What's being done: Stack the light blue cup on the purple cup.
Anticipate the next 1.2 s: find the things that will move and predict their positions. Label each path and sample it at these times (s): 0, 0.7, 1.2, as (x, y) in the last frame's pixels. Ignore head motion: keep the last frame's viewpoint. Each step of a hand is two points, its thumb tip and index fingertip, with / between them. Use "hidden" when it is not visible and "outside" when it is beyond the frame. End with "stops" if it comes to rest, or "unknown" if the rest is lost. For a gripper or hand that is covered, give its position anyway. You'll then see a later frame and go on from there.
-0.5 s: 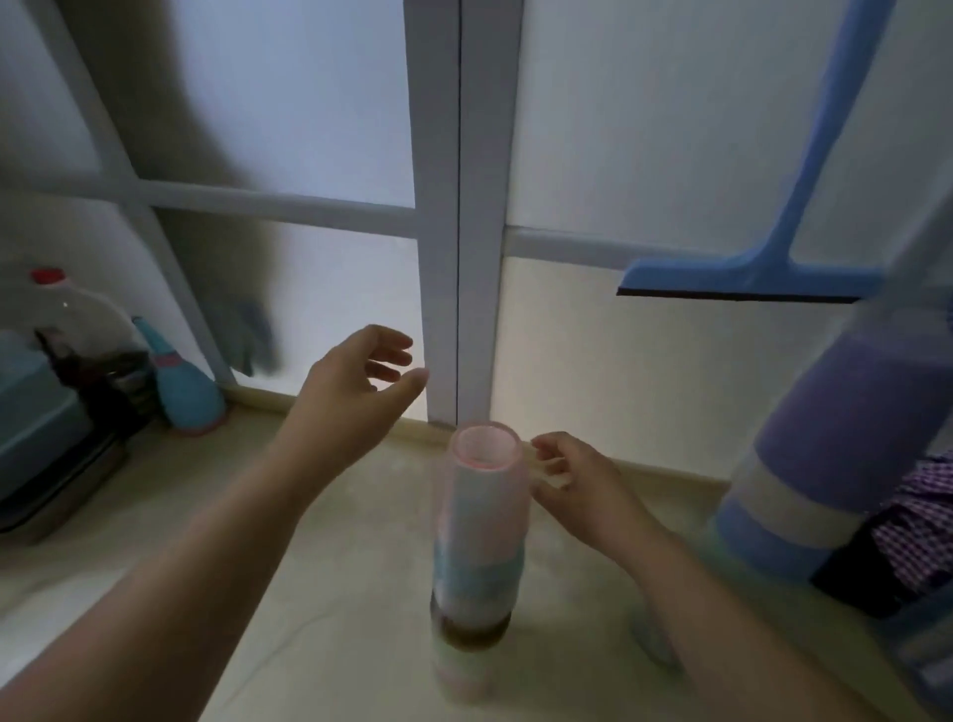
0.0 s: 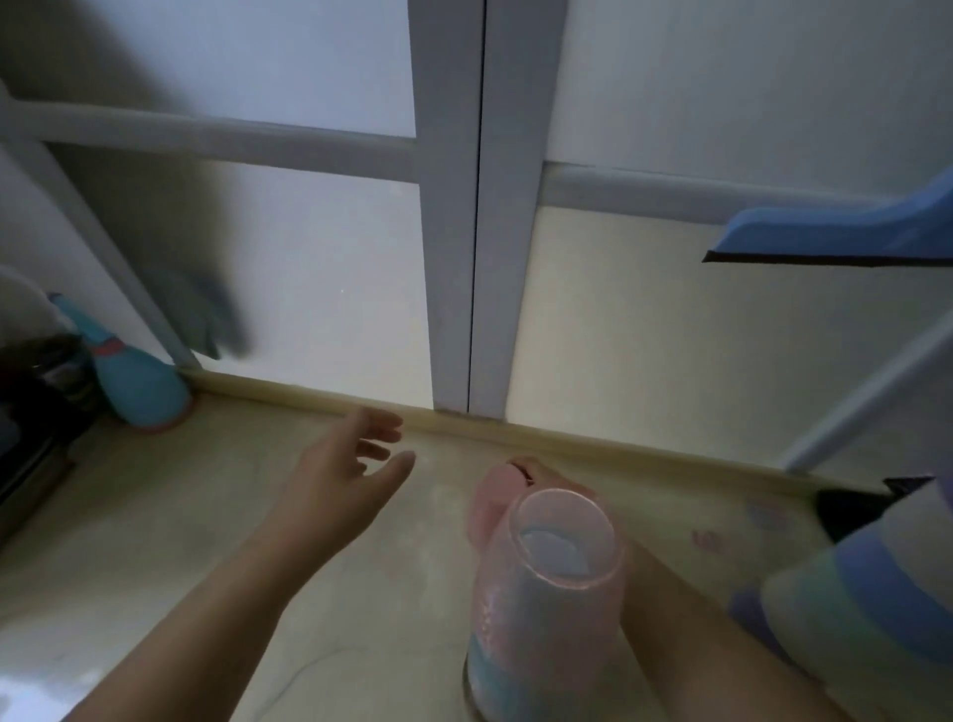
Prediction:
opaque pink cup: (497, 503) (785, 320) outside
left hand: (413, 453)/(404, 424) (633, 273)/(618, 203) outside
right hand: (514, 492)/(503, 464) (783, 316)/(842, 171) outside

